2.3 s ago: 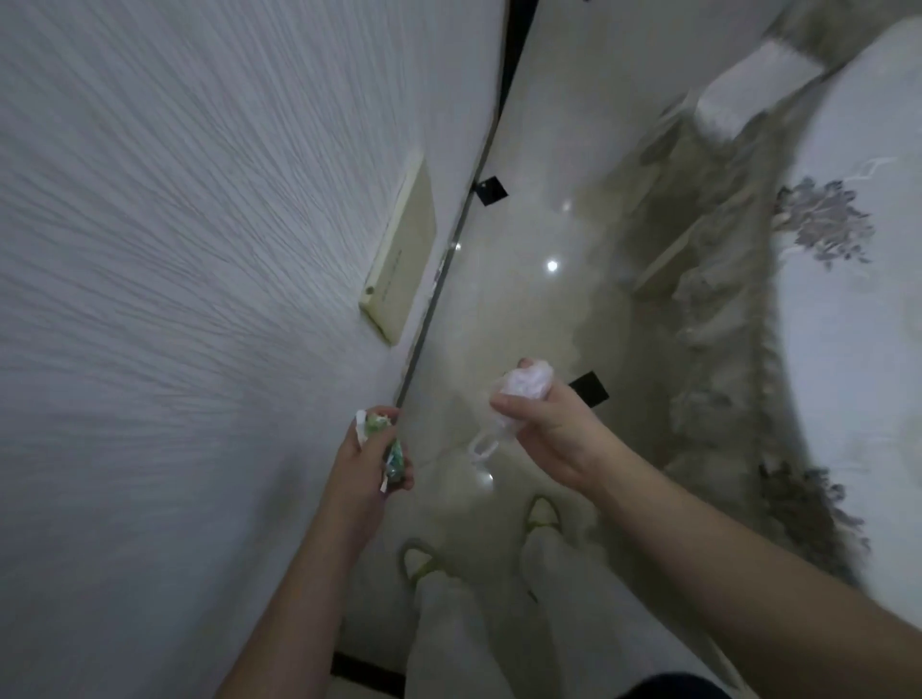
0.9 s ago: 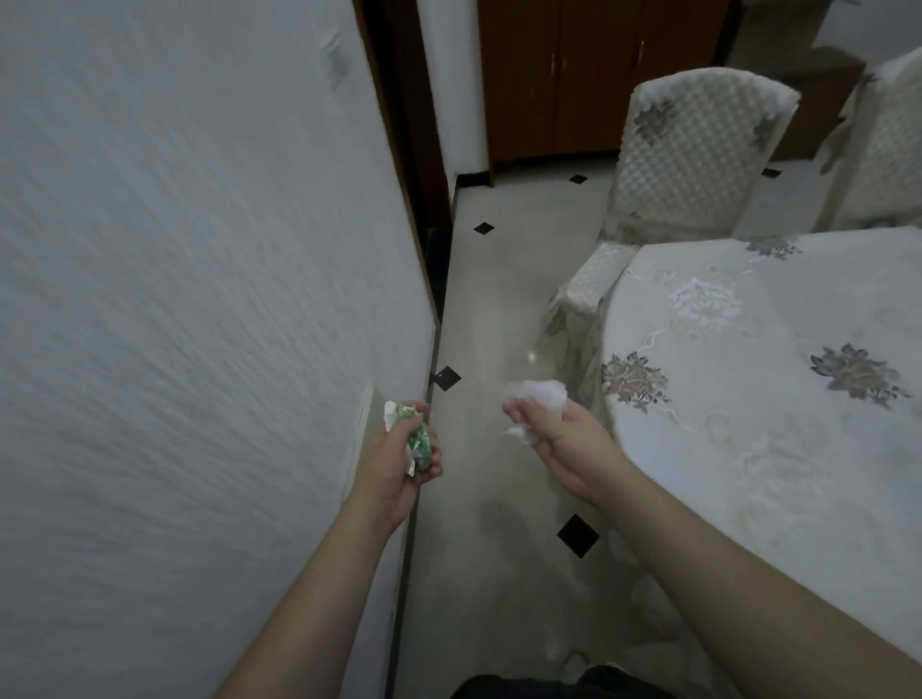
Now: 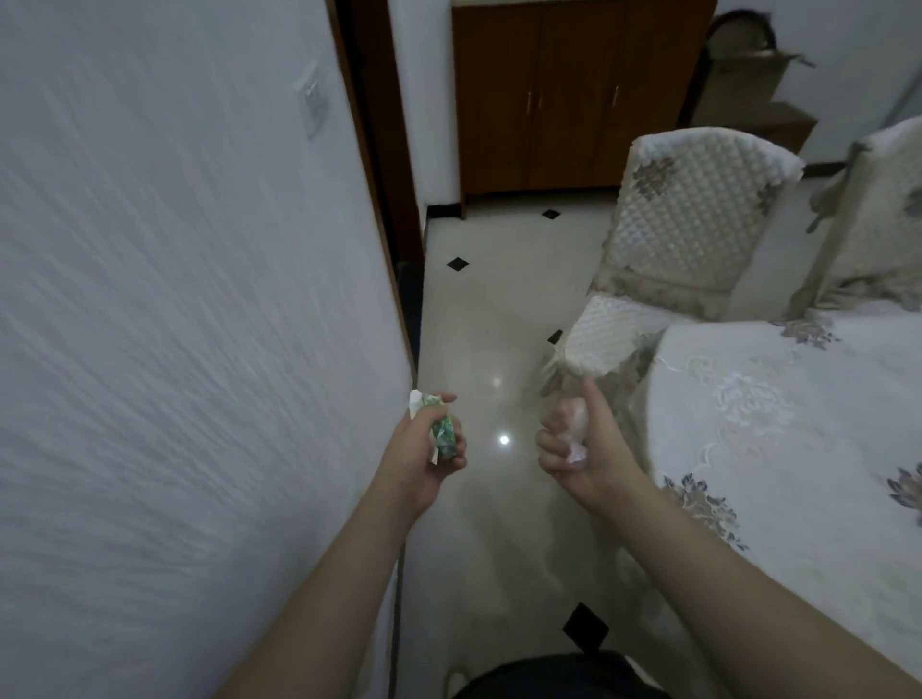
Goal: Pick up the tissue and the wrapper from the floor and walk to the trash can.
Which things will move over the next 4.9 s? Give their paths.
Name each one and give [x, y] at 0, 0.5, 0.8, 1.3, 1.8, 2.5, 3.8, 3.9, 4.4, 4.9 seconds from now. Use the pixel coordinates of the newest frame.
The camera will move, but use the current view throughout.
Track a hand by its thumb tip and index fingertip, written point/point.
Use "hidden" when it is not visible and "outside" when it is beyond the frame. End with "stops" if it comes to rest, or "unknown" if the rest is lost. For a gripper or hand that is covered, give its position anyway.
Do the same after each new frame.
green and white wrapper: [436, 428] [490, 326] [492, 275] [462, 217] [468, 169] [486, 104] [595, 58] [604, 57] [643, 53] [692, 42]
crumpled white tissue: [576, 428] [596, 345] [599, 278] [556, 222] [538, 176] [550, 121] [645, 67] [650, 66] [683, 58] [725, 55]
left hand: [448, 415]/[455, 402] [500, 317]/[505, 310] [503, 268]/[508, 262] [471, 211]/[475, 206] [475, 164]/[479, 161] [492, 97]/[495, 97] [602, 54]/[604, 55] [611, 54]/[614, 54] [650, 49]/[653, 50] [700, 39]/[702, 40]
right hand: [576, 373]/[565, 411] [600, 301]/[594, 314] [583, 245]/[600, 268] [554, 200]/[550, 209] [547, 159]/[537, 167] [554, 113]/[550, 117] [654, 58]/[645, 65] [655, 59]/[650, 63] [701, 47]/[686, 53] [740, 49]/[726, 49]

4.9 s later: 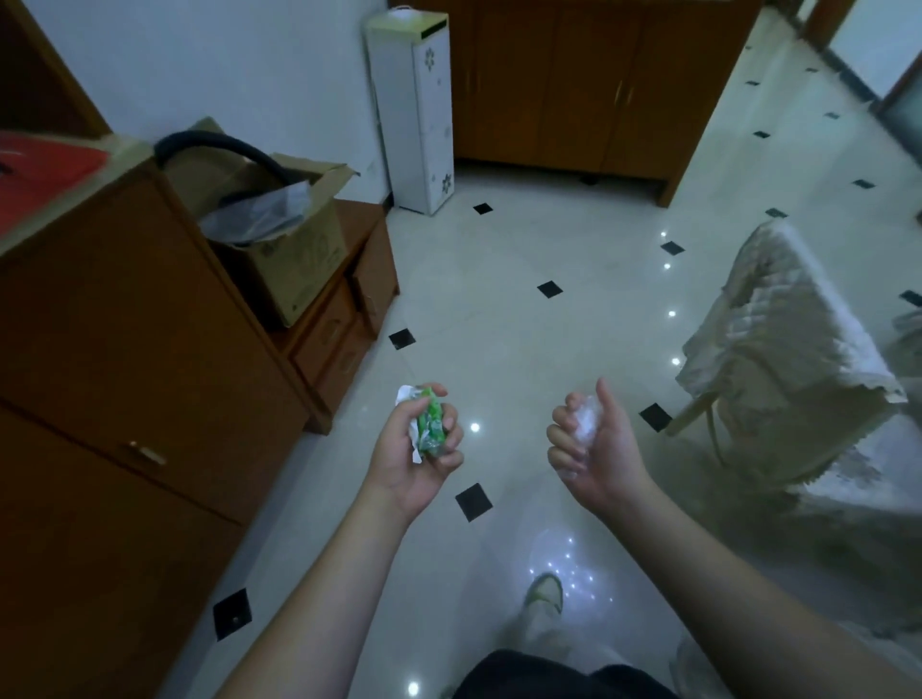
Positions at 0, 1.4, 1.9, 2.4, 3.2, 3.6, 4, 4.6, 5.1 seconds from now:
green and white wrapper: [425, 422] [566, 108] [674, 74] [715, 46] [842, 30] [921, 22] outside outside outside
crumpled white tissue: [585, 421] [640, 131] [726, 101] [757, 69] [878, 54] outside outside outside outside
left hand: [438, 404]/[444, 398] [574, 101]/[581, 98] [685, 64]/[690, 65] [726, 37]/[732, 40] [858, 21]/[861, 28] outside outside outside outside
right hand: [594, 381]/[575, 409] [654, 112]/[641, 118] [744, 86]/[730, 88] [774, 56]/[759, 60] [902, 43]/[885, 45] outside outside outside outside

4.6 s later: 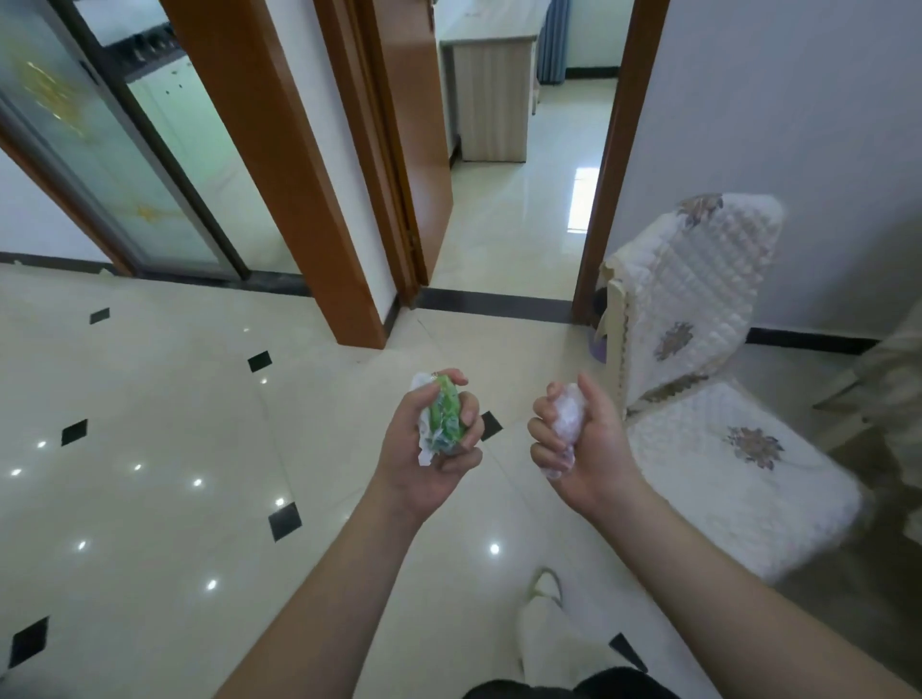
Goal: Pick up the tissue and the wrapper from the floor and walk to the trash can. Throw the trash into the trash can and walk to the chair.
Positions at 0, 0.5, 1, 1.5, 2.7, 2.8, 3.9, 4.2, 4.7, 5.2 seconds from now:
green and white wrapper: [439, 418] [490, 239] [421, 170] [450, 111] [632, 75] [645, 80] [656, 231] [633, 270] [624, 286] [628, 279]
crumpled white tissue: [568, 418] [566, 261] [500, 169] [525, 123] [679, 83] [682, 90] [671, 239] [642, 284] [629, 292] [629, 285]
left hand: [461, 389]/[469, 388] [506, 211]/[511, 225] [431, 151]/[439, 160] [460, 96]/[466, 107] [644, 71]/[646, 72] [657, 75]/[660, 77] [662, 236]/[661, 233] [634, 275]/[637, 270] [620, 287]/[627, 282] [620, 281]/[632, 277]
right hand: [572, 372]/[554, 395] [569, 233]/[554, 245] [497, 151]/[494, 155] [526, 113]/[521, 115] [692, 81]/[686, 79] [697, 88]/[690, 88] [680, 243]/[674, 237] [651, 283]/[641, 285] [622, 293]/[639, 293] [622, 290]/[641, 288]

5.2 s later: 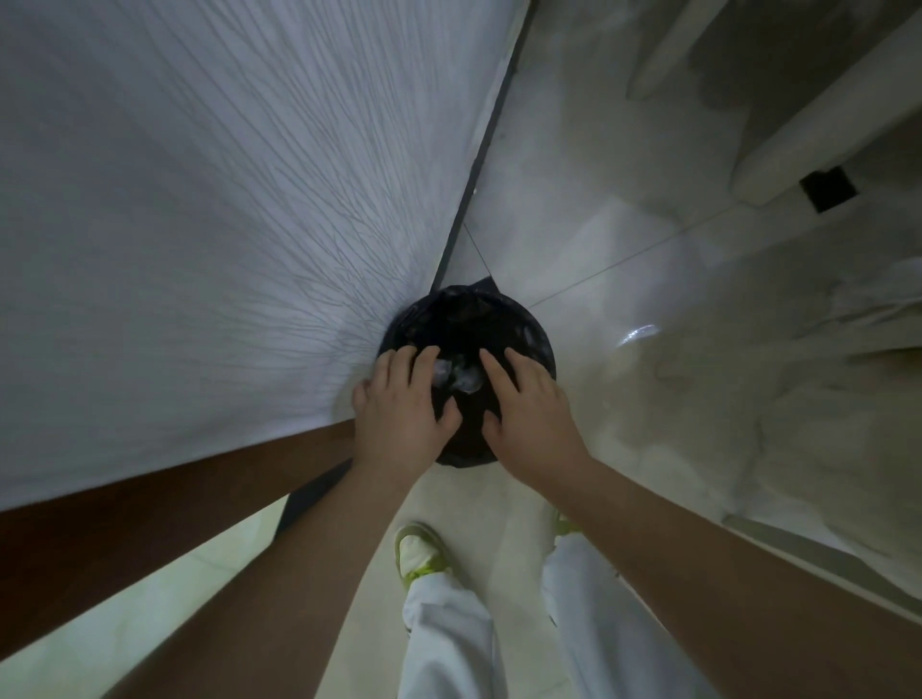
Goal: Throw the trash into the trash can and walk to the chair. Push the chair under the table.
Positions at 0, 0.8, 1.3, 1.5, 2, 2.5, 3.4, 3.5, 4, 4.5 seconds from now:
dining chair with quilted cover: [843, 440] [843, 440] [843, 440] [843, 440] [843, 440] [843, 440] outside outside outside outside
left hand: [448, 402]/[429, 353] outside/[818, 476] unknown
right hand: [491, 411]/[490, 351] outside unknown

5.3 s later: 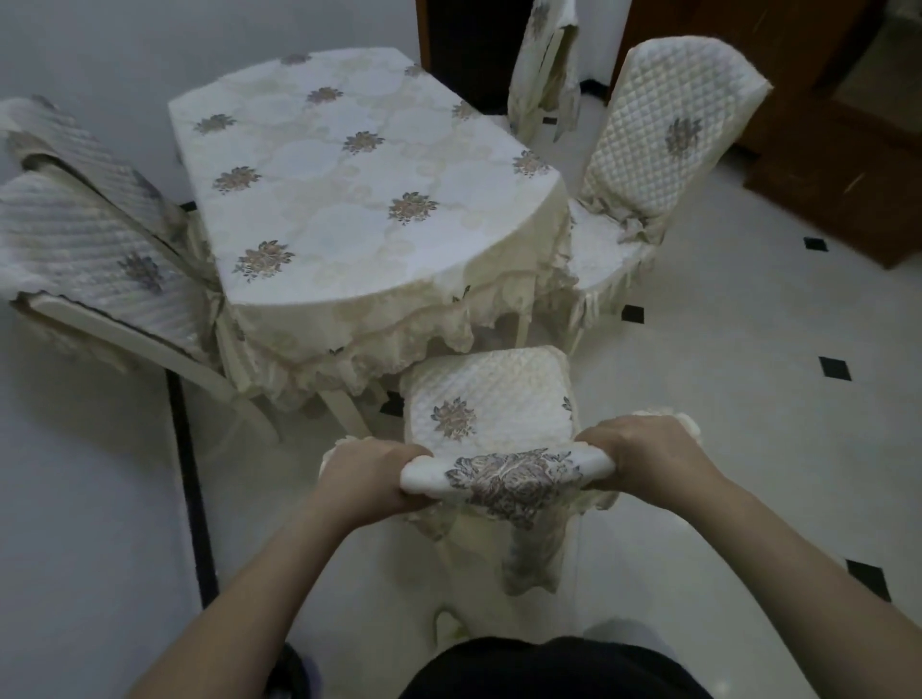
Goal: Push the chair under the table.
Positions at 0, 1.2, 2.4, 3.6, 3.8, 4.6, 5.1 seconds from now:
dining chair with quilted cover: [503, 466] [568, 430] [541, 386] [529, 367] [528, 368] [530, 367] [523, 377]
left hand: [429, 497]/[424, 468] [540, 469]/[515, 445] [518, 413]/[498, 397] [496, 390]/[484, 372] [496, 392]/[481, 371] [492, 395]/[481, 372] [471, 400]/[464, 380]
right hand: [591, 491]/[590, 463] [655, 431]/[640, 401] [604, 369]/[590, 342] [580, 345]/[568, 320] [580, 344]/[570, 321] [581, 345]/[575, 323] [575, 356]/[569, 330]

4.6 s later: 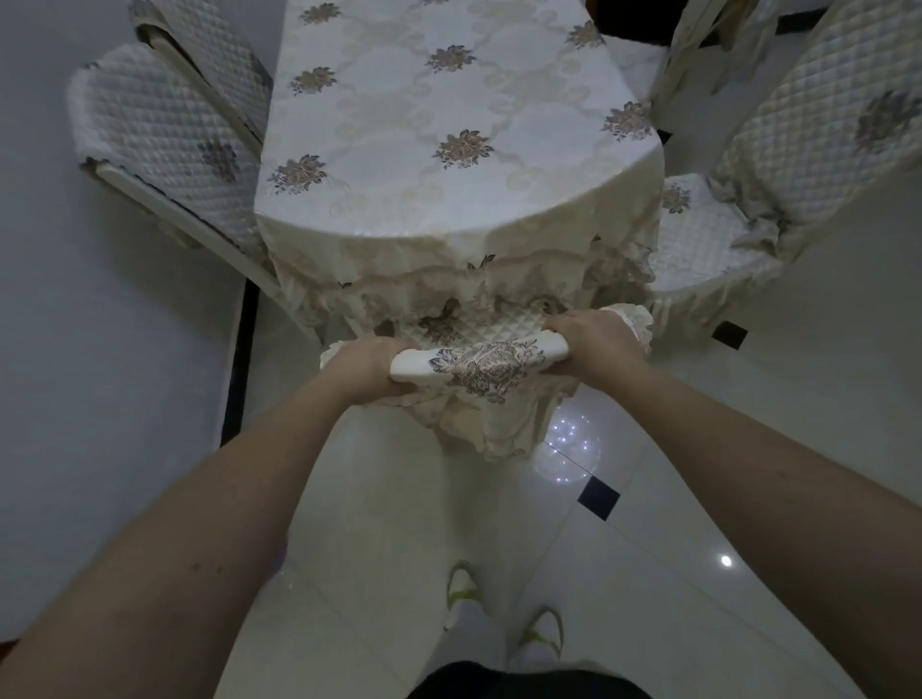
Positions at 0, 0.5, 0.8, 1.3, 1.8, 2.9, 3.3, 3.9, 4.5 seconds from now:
left hand: [418, 390]/[421, 361] [394, 388]/[400, 363] [396, 388]/[402, 366] [403, 390]/[405, 368] [440, 402]/[445, 348] outside outside outside outside
right hand: [543, 369]/[548, 340] [531, 379]/[539, 346] [529, 381]/[535, 343] [532, 382]/[547, 336] [562, 374]/[578, 321] outside outside outside outside

